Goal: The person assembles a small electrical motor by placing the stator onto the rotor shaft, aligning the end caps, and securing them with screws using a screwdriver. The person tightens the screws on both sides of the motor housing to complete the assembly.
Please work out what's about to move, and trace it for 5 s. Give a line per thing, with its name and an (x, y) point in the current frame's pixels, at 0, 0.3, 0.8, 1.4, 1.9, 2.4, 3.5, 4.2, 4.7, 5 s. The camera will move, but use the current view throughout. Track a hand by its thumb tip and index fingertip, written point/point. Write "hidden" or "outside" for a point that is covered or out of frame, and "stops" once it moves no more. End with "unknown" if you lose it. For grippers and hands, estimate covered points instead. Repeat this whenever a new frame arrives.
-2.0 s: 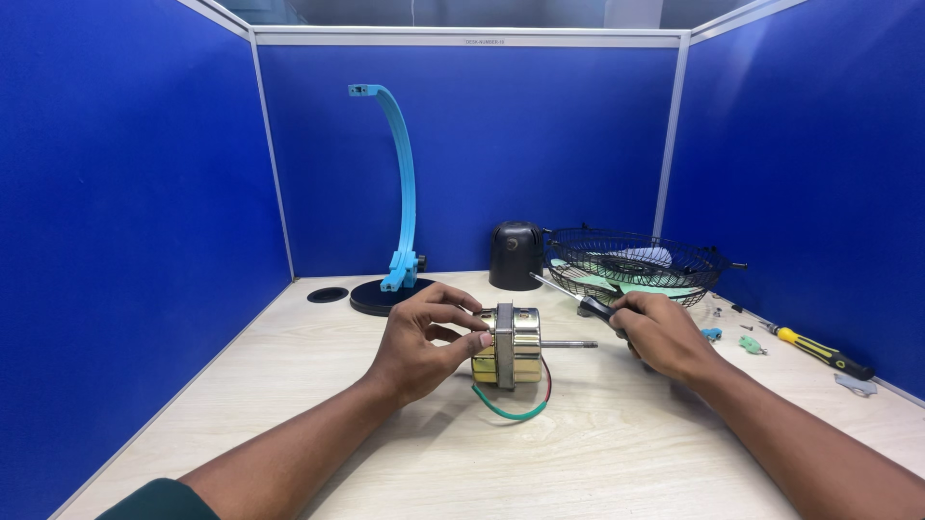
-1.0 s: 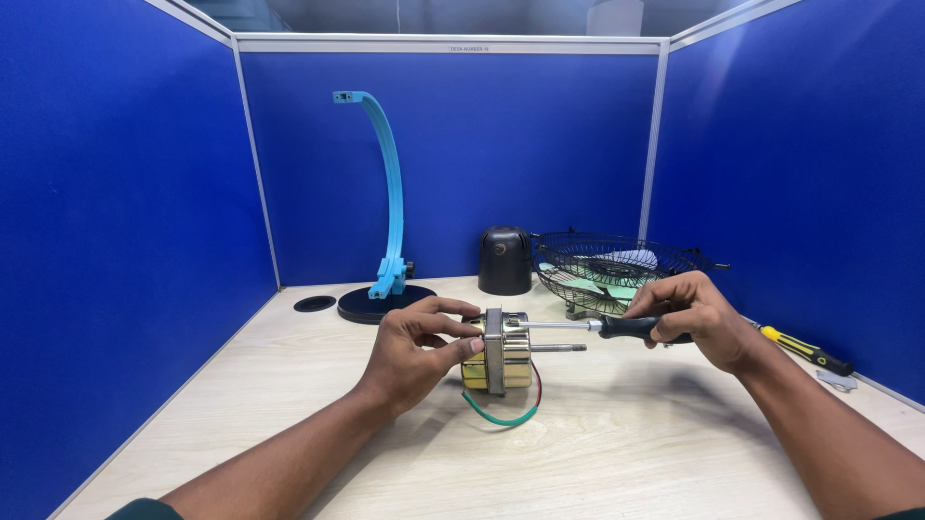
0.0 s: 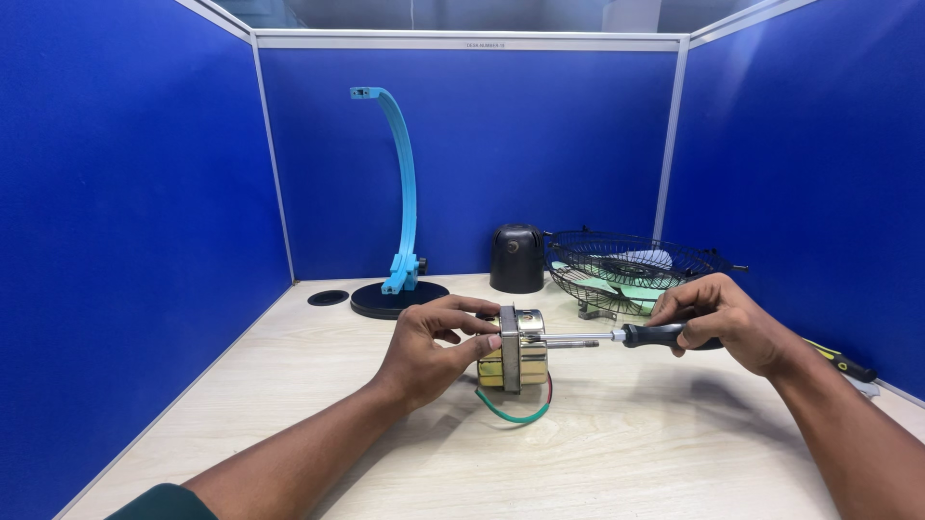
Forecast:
right hand: (696, 344)/(664, 338) (693, 345)/(659, 341) (689, 339)/(654, 337) (695, 338)/(662, 338) (690, 334)/(659, 333) (693, 333)/(662, 332) (679, 316)/(658, 316) (673, 344)/(653, 339) stops

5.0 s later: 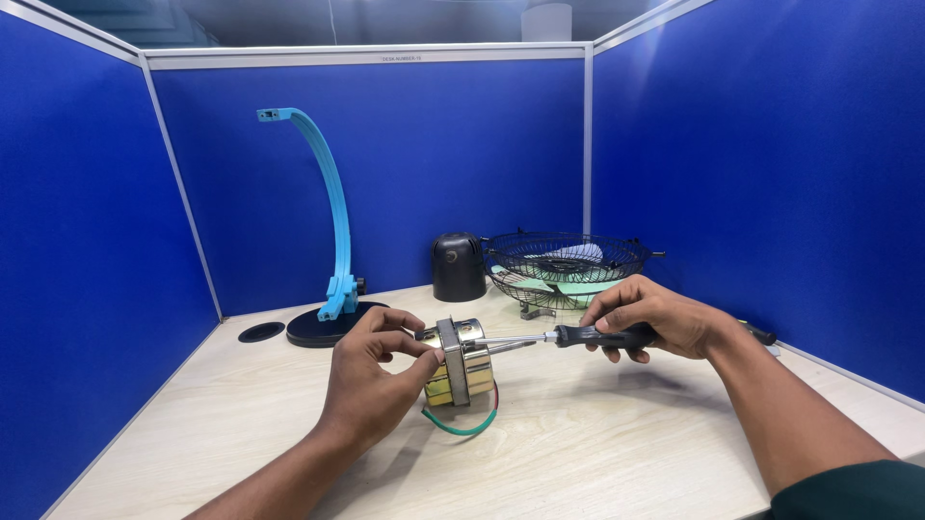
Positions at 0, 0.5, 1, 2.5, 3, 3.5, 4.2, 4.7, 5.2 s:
right hand: (603, 330)/(587, 331) (601, 337)/(588, 336) (602, 333)/(587, 332) (612, 331)/(598, 325) (600, 304)/(583, 310) (599, 302)/(584, 313) (594, 297)/(589, 314) (594, 301)/(583, 324) (597, 317)/(585, 326)

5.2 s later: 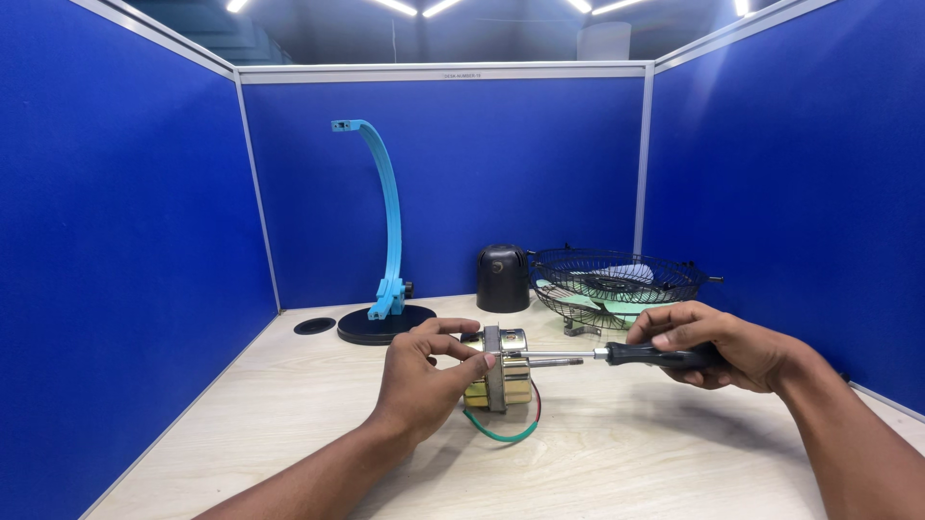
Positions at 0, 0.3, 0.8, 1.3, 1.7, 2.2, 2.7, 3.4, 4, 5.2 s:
right hand: (652, 338)/(638, 347) (651, 329)/(641, 339) (652, 325)/(635, 333) (660, 338)/(637, 331) (655, 338)/(635, 330) (649, 326)/(640, 336) (644, 322)/(641, 339) (646, 337)/(636, 340) (642, 322)/(631, 333) (647, 314)/(642, 332)

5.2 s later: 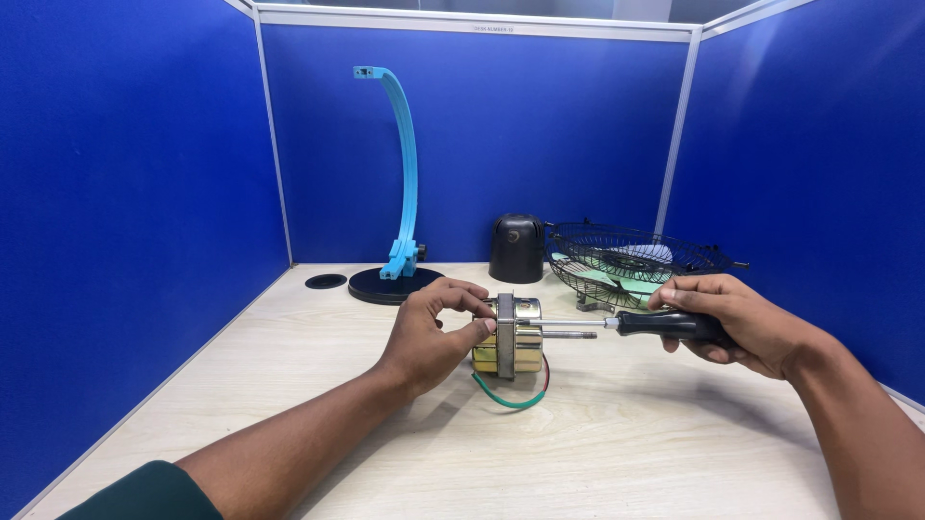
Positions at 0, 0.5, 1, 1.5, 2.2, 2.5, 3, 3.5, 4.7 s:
right hand: (667, 293)/(659, 311) (665, 302)/(653, 310) (668, 300)/(659, 305) (671, 289)/(658, 314) (672, 304)/(665, 322) (672, 308)/(662, 318) (669, 303)/(663, 324) (680, 317)/(665, 317) (670, 322)/(656, 315)

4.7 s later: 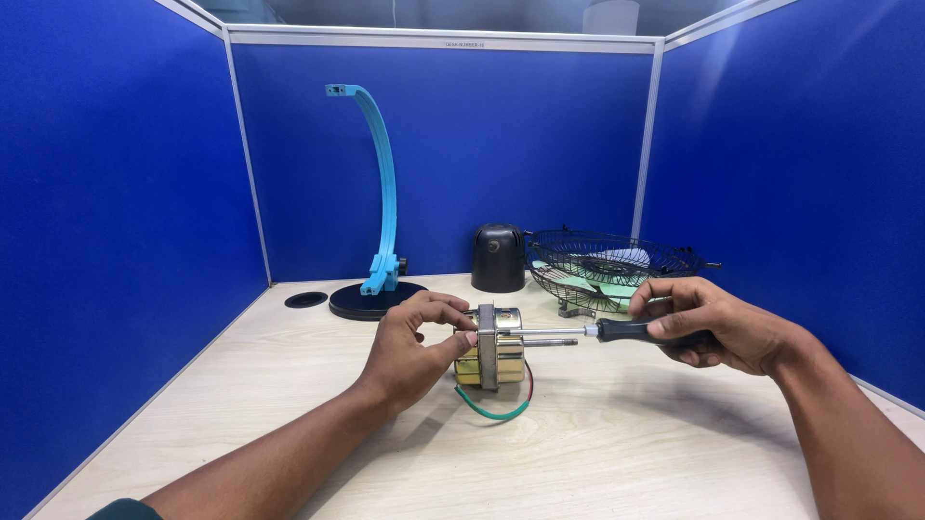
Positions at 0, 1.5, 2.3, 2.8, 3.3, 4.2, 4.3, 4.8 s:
right hand: (646, 325)/(633, 318) (644, 306)/(642, 323) (646, 306)/(640, 313) (643, 299)/(637, 321) (648, 330)/(641, 338) (648, 334)/(641, 312) (645, 326)/(639, 313) (645, 289)/(639, 312)

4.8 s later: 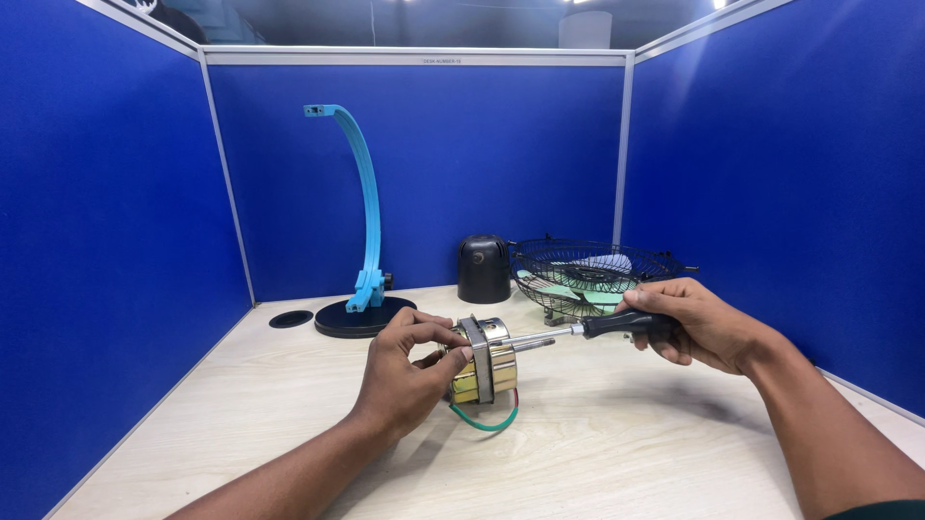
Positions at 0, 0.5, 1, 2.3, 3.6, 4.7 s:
left hand: (466, 351)/(461, 360) (467, 349)/(462, 358) (465, 347)/(462, 355) (468, 350)/(465, 356) (477, 370)/(463, 358) (480, 368)/(468, 361)
right hand: (629, 294)/(624, 318) (630, 292)/(620, 320) (628, 312)/(623, 327) (633, 290)/(618, 314) (637, 321)/(622, 307) (634, 298)/(622, 314)

